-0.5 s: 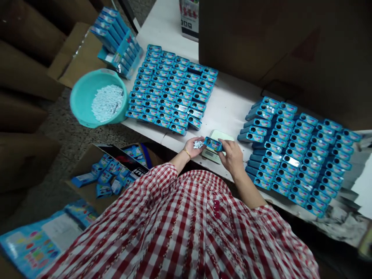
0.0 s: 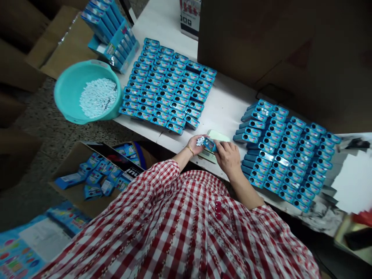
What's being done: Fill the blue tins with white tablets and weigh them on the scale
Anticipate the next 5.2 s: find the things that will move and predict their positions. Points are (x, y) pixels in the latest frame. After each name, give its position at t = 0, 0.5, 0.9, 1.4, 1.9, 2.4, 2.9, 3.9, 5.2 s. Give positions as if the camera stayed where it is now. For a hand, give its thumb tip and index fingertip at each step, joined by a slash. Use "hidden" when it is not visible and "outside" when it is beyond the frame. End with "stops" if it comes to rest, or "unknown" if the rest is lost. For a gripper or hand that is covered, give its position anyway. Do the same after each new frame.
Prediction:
blue tin: (210, 145) (222, 142) (190, 132) stops
blue tin: (248, 139) (248, 139) (248, 139) (248, 139) (248, 139) (248, 139) (248, 139) (248, 139) (233, 144)
handful of white tablets: (201, 141) (196, 142) (189, 149) (190, 151) (195, 153) (201, 156) (200, 151) (196, 155) (186, 152)
left hand: (203, 136)/(205, 135) (197, 137)/(199, 135) (190, 144)/(192, 144) (191, 146)/(193, 144) (196, 148)/(200, 146) (204, 149)/(206, 150) (200, 145)/(206, 143) (197, 149)/(202, 148) (187, 147)/(190, 146)
right hand: (216, 151)/(214, 140) (223, 147)/(226, 141) (224, 153)/(232, 142) (243, 157)/(242, 154) (215, 157)/(213, 151) (206, 155)/(203, 152) (223, 145)/(220, 141) (212, 153)/(211, 146) (238, 147)/(234, 144)

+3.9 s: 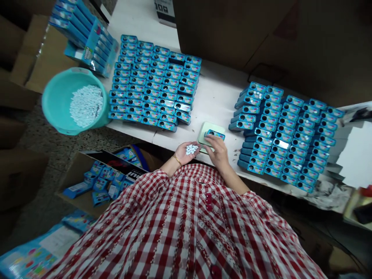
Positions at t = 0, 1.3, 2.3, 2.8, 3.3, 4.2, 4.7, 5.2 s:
blue tin: (244, 126) (228, 133) (217, 136) (217, 136) (217, 136) (216, 142) (218, 145) (215, 144)
handful of white tablets: (191, 150) (181, 147) (138, 130) hidden hidden hidden hidden hidden
left hand: (191, 143)/(196, 142) (181, 142)/(183, 141) (133, 122)/(135, 119) (37, 101)/(54, 96) unknown
right hand: (205, 145)/(204, 138) (233, 135)/(229, 134) (227, 151)/(225, 149) (215, 157)/(215, 156) (222, 144)/(230, 133) (218, 148)/(211, 138) (219, 150)/(213, 140) (219, 149)/(216, 138)

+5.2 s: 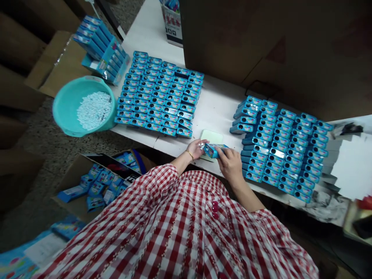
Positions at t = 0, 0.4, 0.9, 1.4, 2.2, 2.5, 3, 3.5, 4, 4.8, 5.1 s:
blue tin: (214, 150) (215, 147) (214, 143) (214, 143) (211, 143) (206, 146) (212, 143) (212, 143) (212, 143) (182, 140) (182, 138)
handful of white tablets: (202, 146) (201, 146) (183, 155) (182, 157) (188, 150) (192, 146) (187, 148) (181, 151) (178, 152) stops
left hand: (201, 140)/(206, 140) (200, 139)/(204, 140) (184, 148)/(186, 149) (183, 152)/(185, 150) (188, 145)/(191, 143) (191, 139)/(195, 138) (186, 142)/(189, 141) (181, 146)/(184, 144) (178, 147)/(181, 145) (174, 146)/(176, 144) (176, 145)/(178, 142)
right hand: (219, 156)/(216, 145) (221, 153)/(221, 144) (218, 152)/(224, 141) (232, 154)/(232, 150) (213, 147)/(215, 140) (210, 152)/(207, 143) (214, 147)/(216, 140) (233, 147)/(236, 141) (217, 150)/(224, 137) (185, 145)/(185, 137) (227, 136)/(227, 130)

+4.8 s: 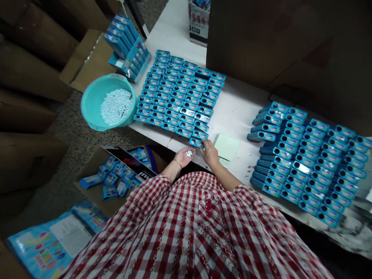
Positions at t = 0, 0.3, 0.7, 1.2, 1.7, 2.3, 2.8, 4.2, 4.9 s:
blue tin: (264, 136) (264, 136) (251, 142) (230, 150) (230, 150) (224, 151) (229, 149) stops
handful of white tablets: (189, 153) (190, 152) (196, 157) (197, 158) (200, 157) (212, 150) hidden (212, 157) (212, 163)
left hand: (188, 148)/(191, 146) (190, 147)/(192, 145) (197, 152)/(200, 150) (199, 152)/(202, 150) (200, 152)/(204, 151) (211, 143)/(216, 143) (220, 142)/(225, 142) (217, 151)/(216, 152) (214, 158)/(218, 158)
right hand: (200, 149)/(200, 141) (246, 144)/(246, 137) (256, 146)/(252, 143) (242, 155)/(242, 149) (238, 158)/(242, 150) (229, 156)/(225, 147) (228, 158)/(217, 151) (232, 167)/(235, 159) (260, 180)/(260, 173)

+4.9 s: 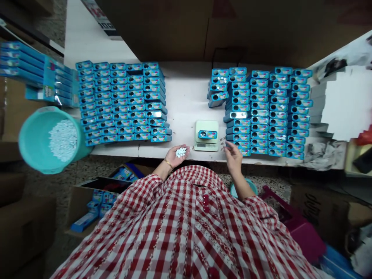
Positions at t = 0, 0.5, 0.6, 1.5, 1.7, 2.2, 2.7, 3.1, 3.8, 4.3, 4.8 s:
blue tin: (208, 135) (207, 135) (206, 135) (204, 134) (204, 134) (204, 134) (204, 134) (203, 135) (171, 75) (170, 72) (170, 72)
blue tin: (219, 98) (219, 98) (219, 98) (219, 98) (219, 98) (219, 98) (219, 98) (219, 98) (219, 98) (217, 99) (202, 132)
handful of white tablets: (181, 152) (175, 154) (175, 154) (188, 145) (189, 142) (176, 145) (172, 146) (167, 144) (150, 156) (157, 149) (171, 150)
left hand: (181, 147)/(184, 145) (175, 148)/(179, 146) (175, 147)/(179, 145) (189, 139)/(193, 137) (190, 136)/(193, 134) (175, 139)/(179, 136) (171, 141)/(175, 136) (165, 139)/(169, 134) (149, 150)/(152, 145) (156, 144)/(160, 139) (170, 145)/(174, 140)
right hand: (225, 149)/(225, 142) (209, 142)/(211, 127) (208, 143)/(208, 129) (193, 144)/(191, 144) (200, 138)/(197, 138) (214, 131)/(210, 130) (217, 134)/(218, 125) (207, 140)/(206, 126) (176, 76)/(172, 69) (218, 101)/(215, 99) (207, 133)/(203, 133)

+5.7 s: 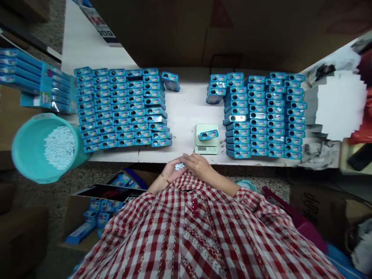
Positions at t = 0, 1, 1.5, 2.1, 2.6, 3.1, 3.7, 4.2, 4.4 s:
blue tin: (209, 135) (170, 92) (169, 85) stops
blue tin: (217, 93) (217, 93) (215, 93) (211, 98) (208, 133) (209, 136) stops
handful of white tablets: (179, 166) (154, 167) (158, 159) (168, 160) (175, 157) (174, 161) (173, 162) (177, 159) (178, 157)
left hand: (182, 161)/(186, 155) (155, 161)/(156, 156) (158, 155)/(160, 150) (169, 156)/(171, 152) (176, 153)/(179, 149) (175, 155)/(178, 151) (174, 156)/(177, 151) (178, 154)/(181, 150) (177, 151)/(181, 147)
right hand: (189, 164)/(183, 163) (177, 92)/(174, 87) (220, 96)/(222, 87) (212, 102)/(215, 94) (213, 137)/(210, 128) (221, 137)/(219, 136) (210, 139)/(208, 138) (212, 139)/(209, 132) (214, 141)/(215, 129)

